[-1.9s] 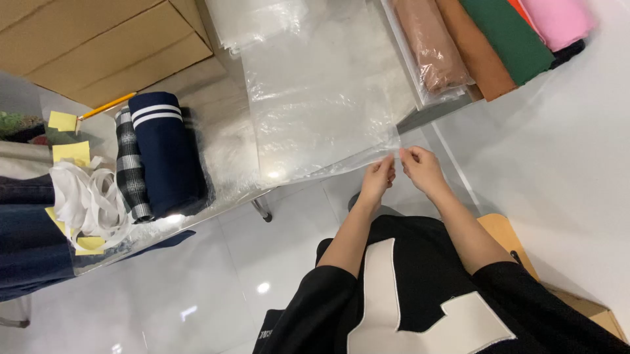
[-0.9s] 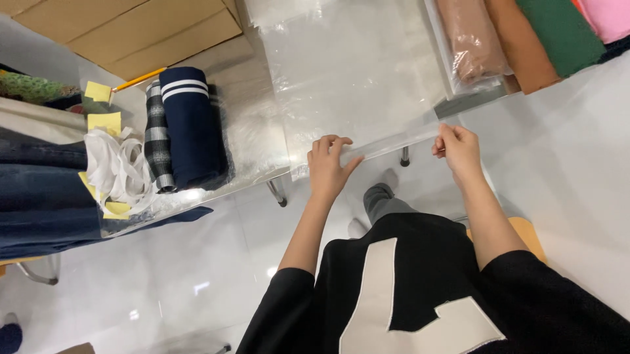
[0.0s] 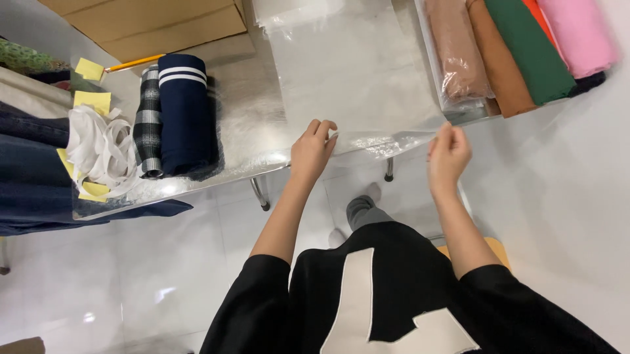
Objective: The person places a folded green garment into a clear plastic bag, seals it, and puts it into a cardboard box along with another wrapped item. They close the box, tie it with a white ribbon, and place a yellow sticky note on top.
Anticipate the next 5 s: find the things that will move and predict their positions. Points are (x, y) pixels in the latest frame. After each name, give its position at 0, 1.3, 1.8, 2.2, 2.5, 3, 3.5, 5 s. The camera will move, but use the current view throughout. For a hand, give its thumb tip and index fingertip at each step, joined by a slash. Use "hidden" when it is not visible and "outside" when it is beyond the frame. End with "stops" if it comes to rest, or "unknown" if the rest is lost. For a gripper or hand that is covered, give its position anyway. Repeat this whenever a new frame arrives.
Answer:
clear plastic bag: (354, 84) (338, 27) (335, 17) (325, 46) (329, 36) (352, 28) (365, 28) (338, 77)
rolled green garment: (530, 49) (530, 49) (530, 49) (530, 49) (530, 49) (527, 25) outside (346, 81)
left hand: (332, 139)/(333, 131) (328, 111)/(342, 95) (327, 106)/(345, 89) (323, 122)/(331, 102) (341, 122)/(346, 109) (366, 92)/(365, 92) (363, 69)/(364, 60) (341, 165)/(334, 164)
right hand: (447, 124)/(436, 140) (292, 38)/outside (298, 26)/outside (358, 130)/(359, 115) (471, 91)/(478, 75) (502, 44)/(528, 27) outside (333, 72)/(330, 87)

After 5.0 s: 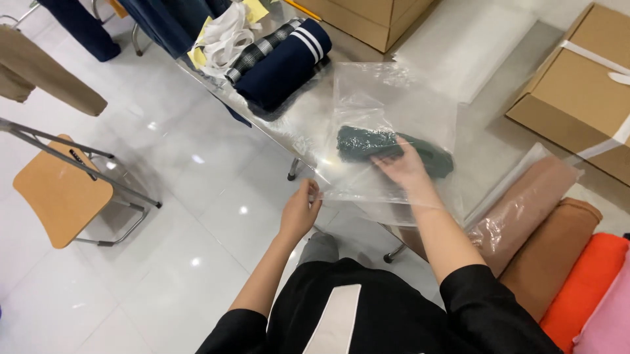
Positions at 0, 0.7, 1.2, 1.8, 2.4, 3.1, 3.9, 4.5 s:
clear plastic bag: (392, 143) (376, 132) (379, 125) (379, 132) (365, 146) (362, 137) (360, 131) (368, 141)
rolled green garment: (394, 150) (369, 93) (364, 72) (366, 89) stops
left hand: (320, 197)/(317, 191) (309, 189)/(310, 182) (319, 170)/(322, 174) (329, 179)/(331, 173) (299, 189)/(303, 184) (336, 111)/(329, 92) (314, 113)/(308, 99) (311, 161)/(284, 152)
right hand: (398, 136)/(389, 144) (361, 80)/(369, 94) (361, 65)/(370, 79) (384, 154)/(387, 138) (429, 186)/(421, 178) (364, 114)/(371, 92) (396, 117)/(409, 105) (413, 172)/(422, 157)

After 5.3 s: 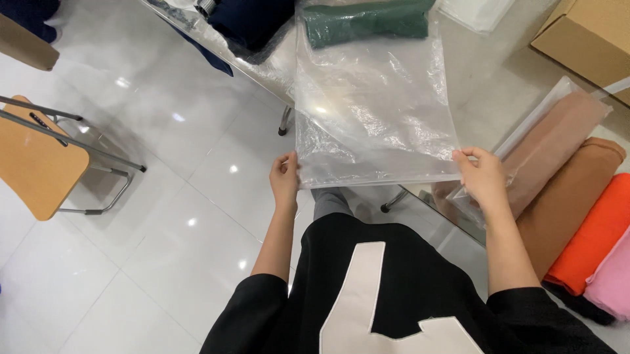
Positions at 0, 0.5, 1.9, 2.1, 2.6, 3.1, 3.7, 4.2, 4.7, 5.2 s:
clear plastic bag: (374, 98) (373, 98) (376, 83) (375, 83) (373, 80) (377, 77) (377, 76) (360, 80) (365, 94) (368, 104)
left hand: (294, 152)/(295, 156) (450, 185)/(455, 174) (334, 143)/(332, 141) (335, 131)/(334, 128) (337, 130)/(337, 133) (336, 119)/(340, 128) (328, 111)/(335, 119) (272, 114)/(280, 123) (289, 105)/(285, 106) (294, 103)/(289, 108)
right hand: (456, 152)/(457, 155) (449, 157)/(455, 146) (339, 145)/(334, 136) (342, 133)/(336, 125) (344, 133)/(345, 135) (342, 127)/(341, 132) (333, 113)/(340, 125) (451, 141)/(453, 141) (442, 99)/(439, 102) (433, 100)/(437, 106)

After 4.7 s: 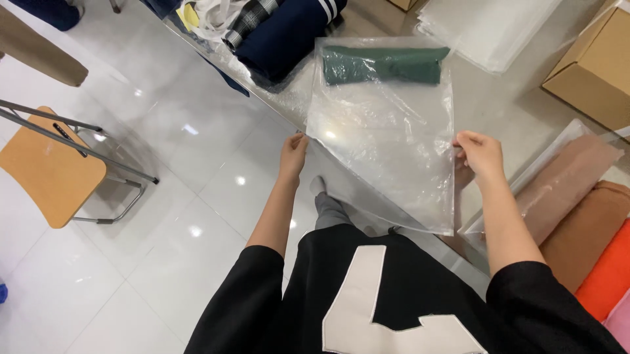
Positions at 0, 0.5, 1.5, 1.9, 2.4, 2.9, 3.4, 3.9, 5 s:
clear plastic bag: (382, 128) (384, 136) (393, 90) (387, 107) (384, 119) (387, 115) (383, 114) (381, 109) (382, 103)
rolled green garment: (383, 65) (383, 65) (391, 53) (388, 77) (387, 94) stops
left hand: (308, 135)/(303, 135) (312, 132)/(306, 136) (310, 95)/(310, 99) (309, 129)/(306, 133) (305, 145)/(303, 145) (382, 130)/(392, 107) (379, 138)/(367, 102) (368, 107)/(372, 80) (372, 99)/(365, 70)
right hand: (457, 136)/(454, 139) (448, 137)/(452, 142) (478, 115)/(470, 122) (453, 142)/(453, 147) (455, 162)/(456, 163) (384, 129)/(392, 97) (380, 128)/(390, 104) (373, 109)/(385, 78) (379, 93)/(388, 67)

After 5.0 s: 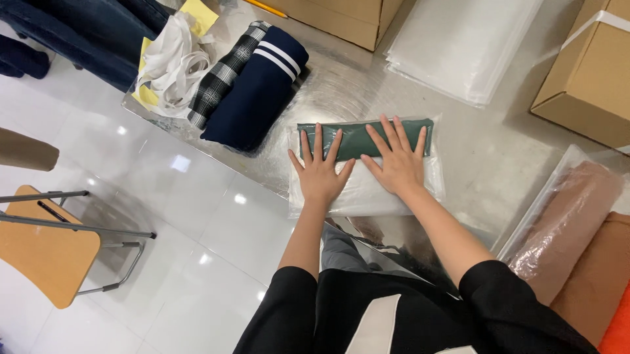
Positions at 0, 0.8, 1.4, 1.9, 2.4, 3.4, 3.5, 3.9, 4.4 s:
clear plastic bag: (366, 165) (369, 182) (373, 188) (365, 186) (367, 184) (384, 189) (385, 189) (386, 191) (383, 209)
rolled green garment: (364, 140) (364, 140) (364, 140) (364, 142) (367, 147) (384, 168) (385, 170) (386, 176) (383, 203)
left hand: (355, 161)/(341, 131) (360, 191)/(363, 167) (322, 197)/(294, 176) (293, 182)/(290, 174) (295, 178)/(297, 178) (308, 181)/(307, 182) (304, 182)/(304, 185) (305, 181)/(305, 186) (303, 198)/(300, 203)
right hand: (361, 156)/(366, 126) (357, 200)/(347, 178) (442, 192)/(455, 171) (432, 175)/(441, 171) (441, 173)/(444, 172) (461, 195)/(459, 196) (461, 200)/(462, 200) (465, 200)/(462, 200) (456, 238)/(457, 237)

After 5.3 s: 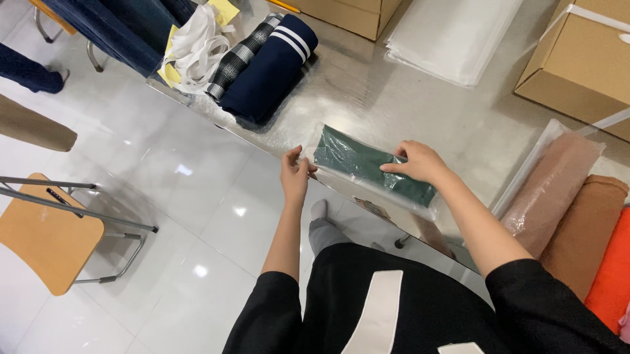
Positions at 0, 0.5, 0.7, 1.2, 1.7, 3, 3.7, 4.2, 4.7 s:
clear plastic bag: (374, 169) (402, 170) (453, 161) (487, 167) (425, 109) stops
rolled green garment: (374, 165) (404, 168) (457, 160) (491, 162) (428, 109) stops
plain cardboard box: hidden hidden hidden hidden outside outside (461, 35) (409, 64) (389, 79)
left hand: (306, 160)/(301, 153) (349, 133)/(345, 121) (367, 132)/(370, 126) (344, 106)/(350, 106) outside outside (436, 119)/(467, 117) outside outside
right hand: (380, 170)/(397, 159) (408, 189)/(422, 161) (458, 182)/(477, 164) (476, 182)/(510, 168) outside outside (597, 111)/(580, 120) (500, 102)/(505, 110) (490, 162)/(508, 166)

